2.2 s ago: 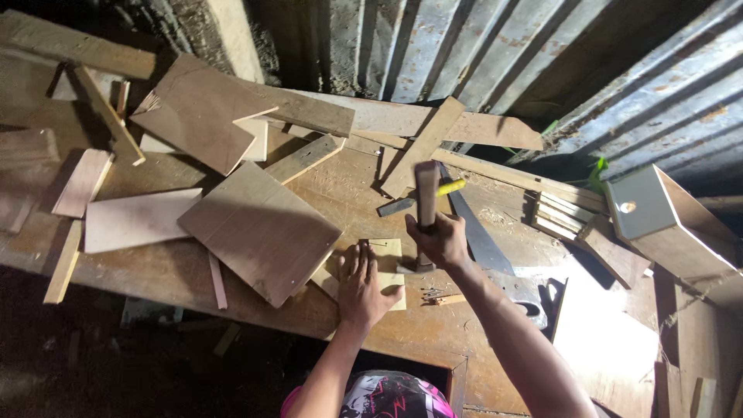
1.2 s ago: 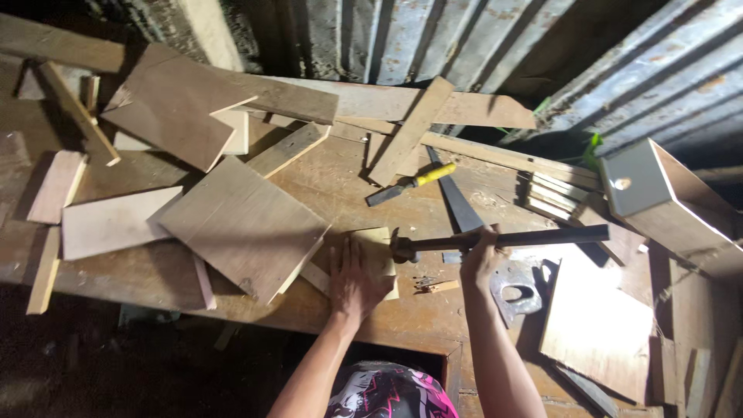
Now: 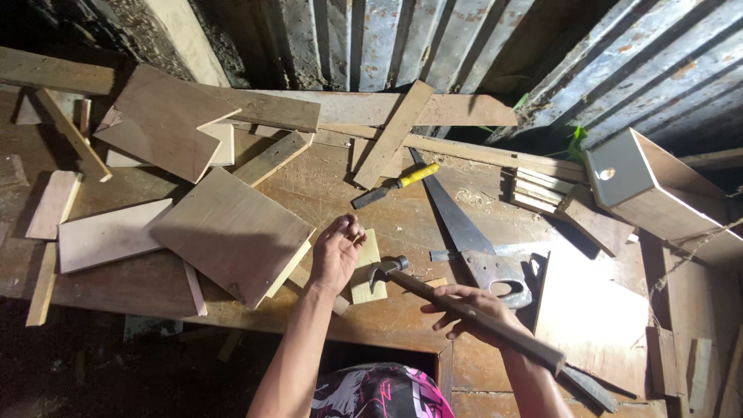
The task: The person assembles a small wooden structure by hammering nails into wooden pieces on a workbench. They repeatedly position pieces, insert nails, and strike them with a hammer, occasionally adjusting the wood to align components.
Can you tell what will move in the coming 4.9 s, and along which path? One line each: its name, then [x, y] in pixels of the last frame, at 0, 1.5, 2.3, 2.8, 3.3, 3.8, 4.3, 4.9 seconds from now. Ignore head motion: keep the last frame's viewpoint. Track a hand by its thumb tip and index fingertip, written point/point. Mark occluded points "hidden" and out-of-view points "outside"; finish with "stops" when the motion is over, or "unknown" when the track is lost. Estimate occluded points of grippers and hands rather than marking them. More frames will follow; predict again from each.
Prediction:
claw hammer: [459, 309] [414, 297] [411, 290] [408, 288] [403, 273] [392, 261] stops
left hand: [345, 223]/[353, 222] [351, 233]/[353, 225] [354, 235]/[353, 227] [354, 233]/[355, 226] [353, 232]/[352, 230] [355, 231]/[353, 232] [352, 237]/[343, 227] [348, 231]/[355, 233]
right hand: [461, 298]/[435, 292] [415, 316]/[423, 306] [411, 309]/[419, 299] [407, 306]/[417, 296] [405, 294]/[409, 283] [395, 280]/[400, 278] stops

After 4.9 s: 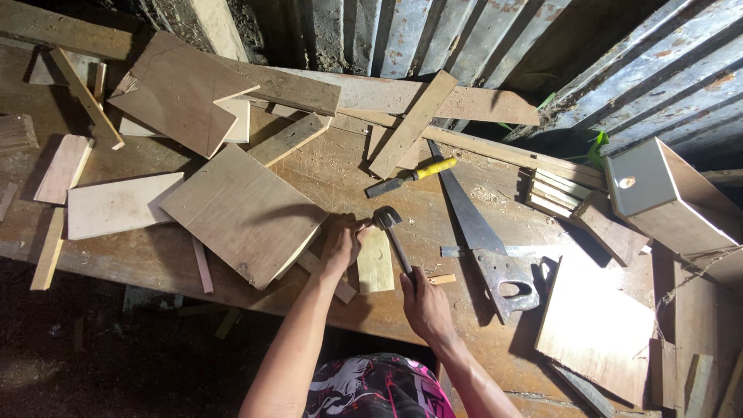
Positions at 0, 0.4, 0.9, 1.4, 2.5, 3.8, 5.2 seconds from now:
claw hammer: [402, 255] [401, 256] [402, 255] [404, 255] [412, 235] [449, 311] [335, 189]
small pale wooden block: [375, 259] [375, 259] [375, 259] [373, 251] [371, 237] [378, 249] [370, 261]
left hand: [360, 224]/[366, 226] [366, 223]/[362, 224] [354, 220]/[365, 222] [386, 282]/[359, 247] [388, 277]/[355, 239] [372, 236]/[354, 218] [376, 261]/[345, 232]
right hand: [403, 276]/[408, 274] [403, 276]/[408, 275] [406, 277]/[411, 280] [407, 277]/[414, 278] [413, 265]/[421, 263] [453, 292]/[439, 269] [334, 200]/[344, 189]

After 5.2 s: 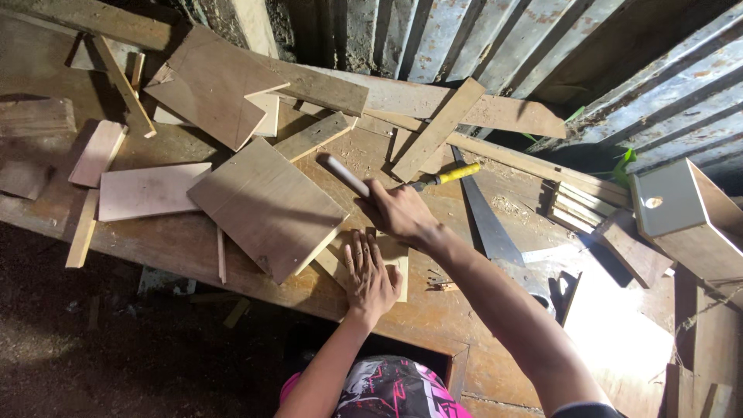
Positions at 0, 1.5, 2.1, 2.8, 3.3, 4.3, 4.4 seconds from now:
claw hammer: [362, 193] [445, 234] [531, 294] [535, 302] [540, 304] [518, 290] [510, 301]
left hand: [396, 267]/[367, 236] [397, 272]/[374, 236] [396, 274]/[376, 238] [436, 222]/[435, 223] [469, 232]/[455, 225] [438, 268]/[433, 255] [436, 277]/[432, 272]
right hand: [360, 204]/[371, 194] [439, 240]/[433, 239] [527, 302]/[530, 294] [525, 309]/[527, 299] [526, 310]/[530, 305] [524, 312]/[504, 319] [522, 315]/[504, 319]

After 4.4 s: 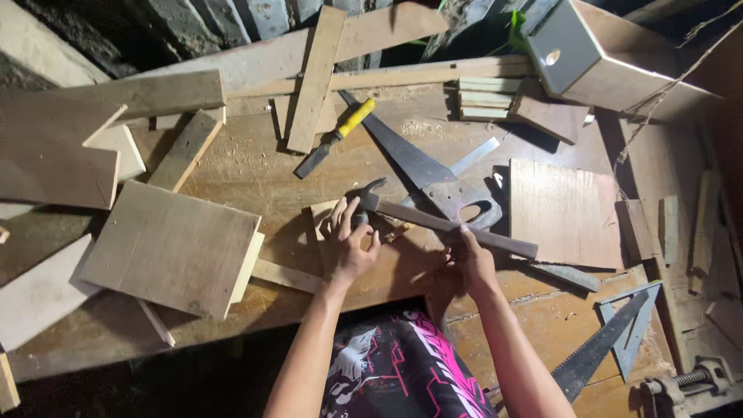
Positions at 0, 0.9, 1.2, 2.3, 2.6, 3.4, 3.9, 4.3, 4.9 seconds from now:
claw hammer: [441, 225] [421, 230] [416, 236] stops
small pale wooden block: [329, 236] [329, 236] [329, 236] [365, 289] [349, 284] [330, 278] [329, 280] [330, 275] [331, 273]
left hand: [373, 231]/[367, 229] [335, 230]/[342, 231] [311, 269]/[311, 274] [310, 267]/[310, 271] [311, 265]/[309, 252] [324, 241]/[324, 236] stops
right hand: [464, 226]/[451, 236] [454, 246]/[441, 261] [447, 251]/[439, 266] [395, 272]/[404, 254] [365, 284]/[375, 266] [385, 249]/[392, 223] [343, 322]/[339, 268] [344, 317]/[338, 266] [382, 250]/[386, 222]

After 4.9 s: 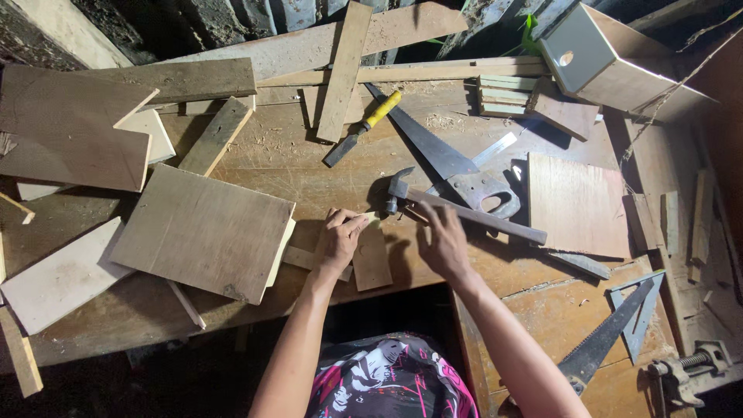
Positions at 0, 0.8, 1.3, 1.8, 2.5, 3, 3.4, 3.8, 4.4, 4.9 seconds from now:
claw hammer: [462, 212] [437, 218] [416, 236] [405, 247] [419, 239] [405, 203] [402, 203] [413, 207] [400, 199] [392, 192]
small pale wooden block: [370, 253] [370, 253] [370, 253] [370, 253] [371, 246] [372, 212] [376, 206] [388, 202] [365, 201] [365, 199]
small metal nail: hidden [364, 217] [356, 223] [355, 225] [358, 182] stops
left hand: [364, 221]/[365, 215] [365, 218]/[365, 213] [364, 221]/[364, 218] [363, 219]/[363, 217] [377, 293]/[345, 222] [369, 248]/[363, 212] [379, 243]/[367, 210] [390, 237]/[384, 216] [365, 235]/[358, 212] [367, 234]/[362, 210]
right hand: [417, 229]/[421, 202] [428, 229]/[440, 211] [418, 252]/[426, 233] [411, 261]/[418, 242] [419, 260]/[426, 248] [409, 227]/[415, 216] [407, 227]/[412, 221] [415, 230]/[421, 221] [404, 221]/[411, 215] [396, 215]/[404, 214]

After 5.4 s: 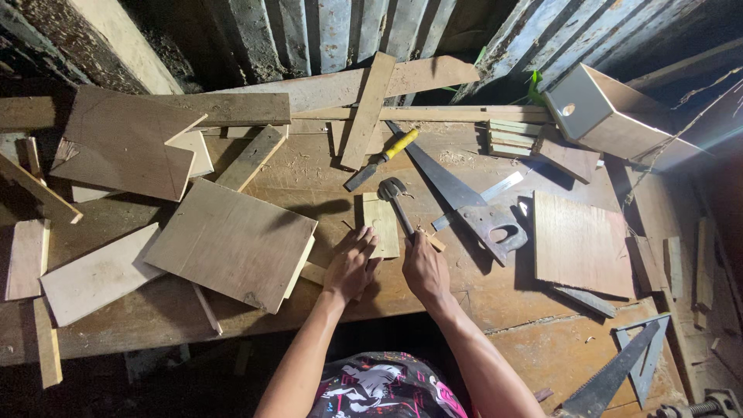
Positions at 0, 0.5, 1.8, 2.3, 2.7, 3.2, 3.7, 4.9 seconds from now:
claw hammer: [403, 219] [408, 212] [419, 215] [469, 264] [489, 273] stops
small pale wooden block: [381, 225] [382, 227] [380, 226] [382, 220] [398, 217] [393, 225] stops
left hand: [381, 257]/[376, 235] [380, 261]/[375, 238] [381, 260]/[372, 237] [404, 236]/[362, 204] [415, 233]/[373, 200] [432, 239]/[430, 231] [419, 225]/[420, 220] [392, 221]/[393, 219]
right hand: [407, 243]/[414, 243] [410, 236]/[417, 234] [415, 238]/[423, 237] [466, 283]/[470, 284] [487, 293]/[489, 295] stops

